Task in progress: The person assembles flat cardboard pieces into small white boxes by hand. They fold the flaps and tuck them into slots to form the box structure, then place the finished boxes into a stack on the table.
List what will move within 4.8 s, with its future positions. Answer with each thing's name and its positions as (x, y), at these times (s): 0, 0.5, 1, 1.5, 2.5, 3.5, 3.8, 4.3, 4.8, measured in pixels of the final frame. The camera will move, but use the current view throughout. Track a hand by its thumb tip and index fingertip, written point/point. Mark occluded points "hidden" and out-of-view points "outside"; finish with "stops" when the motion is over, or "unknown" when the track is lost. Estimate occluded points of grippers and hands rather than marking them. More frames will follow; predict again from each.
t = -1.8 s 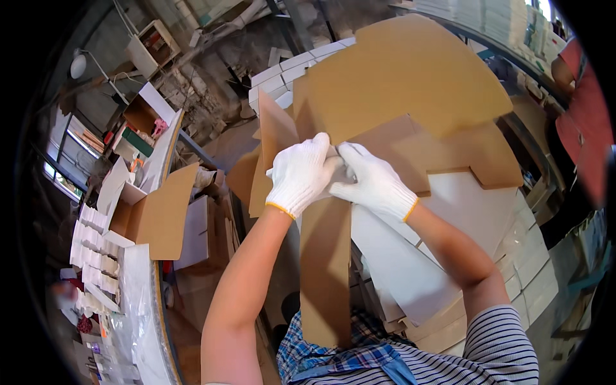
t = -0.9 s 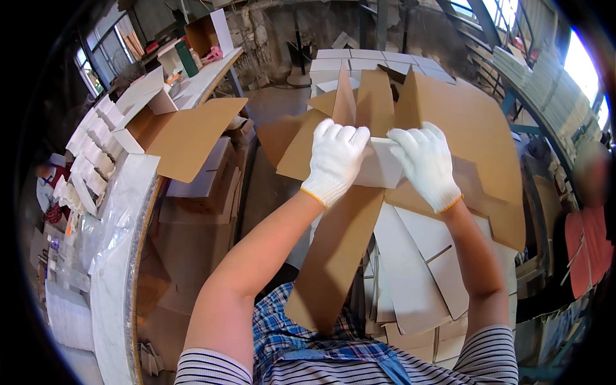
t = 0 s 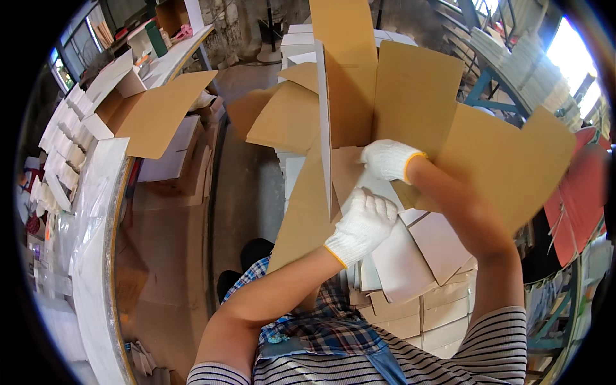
white and brown folding cardboard box: (375, 140) (364, 151) (365, 136) (368, 119) (379, 111) (355, 134) (351, 142) (365, 155) (365, 155)
left hand: (380, 217)/(384, 202) (377, 222)/(377, 212) (365, 183)/(369, 178) (379, 133)/(369, 121) (402, 163)/(388, 148) (315, 113)/(301, 117) (311, 115)/(297, 116) (298, 130)/(284, 90) (405, 129)/(383, 110)
right hand: (374, 166)/(369, 164) (350, 166)/(346, 165) (402, 137)/(390, 117) (384, 175)/(417, 134) (438, 102)/(427, 105) (418, 99)/(427, 83) (408, 188)/(404, 152) (459, 102)/(454, 97) (444, 96)/(420, 104)

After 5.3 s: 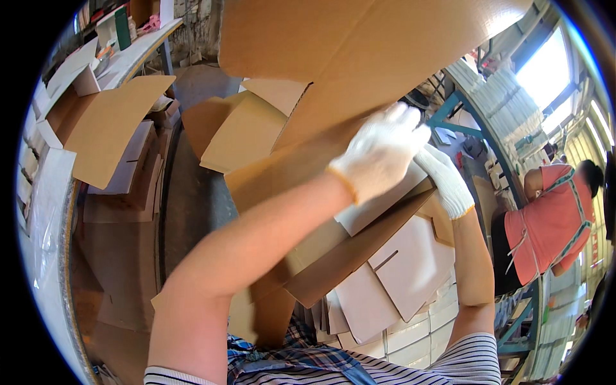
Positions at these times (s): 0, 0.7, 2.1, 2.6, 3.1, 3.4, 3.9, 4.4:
white and brown folding cardboard box: (342, 197) (335, 190) (330, 210) (333, 219) (338, 223) (335, 228) (333, 223) (339, 205)
left hand: (409, 147)/(410, 142) (391, 143)/(402, 140) (358, 187)/(360, 180) (350, 199)/(354, 200) (354, 198)/(354, 197) (353, 196)/(351, 196) (357, 204)/(355, 200) (352, 229)/(348, 218)
right hand: (417, 150)/(406, 142) (422, 168)/(401, 153) (415, 169)/(411, 171) (417, 162)/(415, 163) (426, 161)/(423, 160) (425, 158)/(419, 156) (414, 153)/(412, 153) (403, 159)/(414, 167)

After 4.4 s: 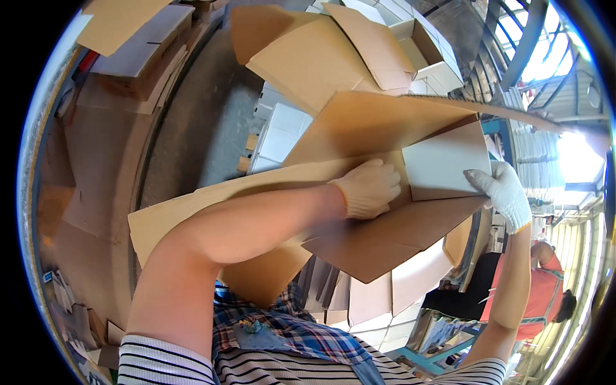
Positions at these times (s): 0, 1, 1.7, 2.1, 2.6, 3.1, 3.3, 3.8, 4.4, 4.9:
white and brown folding cardboard box: (385, 178) (387, 169) (379, 163) (387, 164) (376, 189) (374, 202) (374, 218) (386, 224) (392, 209) (414, 191)
left hand: (384, 207)/(385, 193) (356, 214)/(354, 204) (492, 115)/(415, 101) (385, 36)/(373, 51) (333, 113)/(321, 90) (328, 104)/(346, 92) (314, 121)/(333, 97) (311, 113)/(321, 88) (336, 149)/(343, 140) (406, 164)/(397, 169)
right hand: (471, 170)/(473, 182) (488, 171)/(488, 148) (467, 141)/(474, 119) (494, 152)/(503, 135) (368, 260)/(399, 198) (378, 275)/(401, 261) (378, 299)/(411, 288) (395, 305)/(419, 291) (427, 254)/(439, 247) (391, 202)/(407, 191)

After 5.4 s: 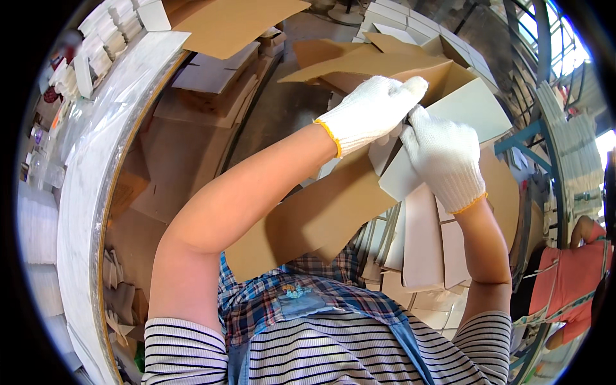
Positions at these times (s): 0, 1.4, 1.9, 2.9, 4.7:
white and brown folding cardboard box: (424, 120) (429, 109) (435, 106) (441, 108) (434, 137)
left hand: (425, 85)/(408, 122) (340, 74)/(354, 61) (404, 90)/(395, 95) (417, 85)/(395, 99) (404, 194)/(379, 133)
right hand: (409, 131)/(415, 117) (409, 123)/(410, 119) (433, 89)/(429, 77) (447, 106)/(465, 83) (415, 157)/(405, 159)

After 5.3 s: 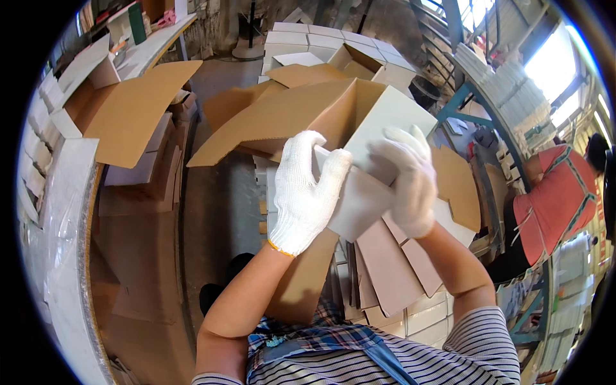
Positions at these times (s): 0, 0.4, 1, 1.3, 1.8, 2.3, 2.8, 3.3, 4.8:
white and brown folding cardboard box: (361, 149) (366, 150) (373, 188) (372, 163) (374, 151) (377, 161) (373, 160) (364, 161) (378, 171)
left hand: (343, 157)/(316, 140) (349, 165)/(320, 118) (315, 133)/(330, 90) (345, 68)/(359, 51) (407, 203)/(402, 176) (370, 208)/(367, 191) (374, 204)/(375, 182) (370, 207)/(350, 204) (362, 224)/(375, 176)
right hand: (392, 167)/(376, 142) (377, 172)/(368, 149) (456, 172)/(439, 143) (454, 170)/(446, 151) (447, 149)/(434, 152) (433, 163)/(432, 146) (416, 174)/(406, 162) (384, 203)/(397, 191) (383, 219)/(390, 186)

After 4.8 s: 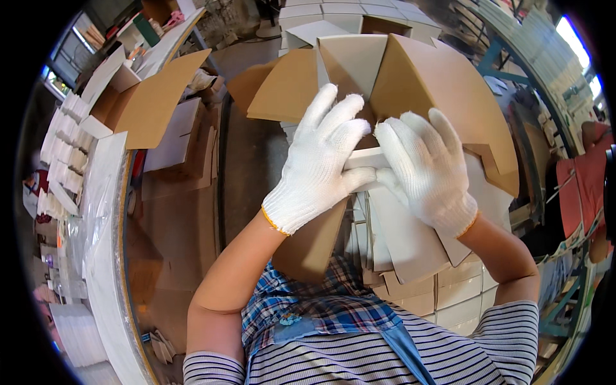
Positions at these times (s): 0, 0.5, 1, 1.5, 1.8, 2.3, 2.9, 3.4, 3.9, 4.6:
white and brown folding cardboard box: (371, 116) (360, 110) (355, 115) (377, 116) (367, 114) (370, 106) (399, 146) (393, 146) (356, 101) (401, 85)
left hand: (364, 175)/(367, 120) (359, 179)/(348, 108) (355, 178)/(351, 140) (352, 134)/(349, 119) (354, 139)/(353, 123) (356, 161)/(353, 146) (386, 263)/(400, 243) (401, 251)/(406, 236) (390, 181)/(391, 126) (392, 163)/(374, 100)
right hand: (386, 168)/(379, 127) (377, 165)/(354, 149) (354, 161)/(360, 132) (360, 209)/(352, 208) (361, 195)/(358, 189) (362, 205)/(354, 193) (393, 192)/(392, 190) (374, 195)/(375, 190) (402, 74)/(382, 51) (466, 109)/(464, 85)

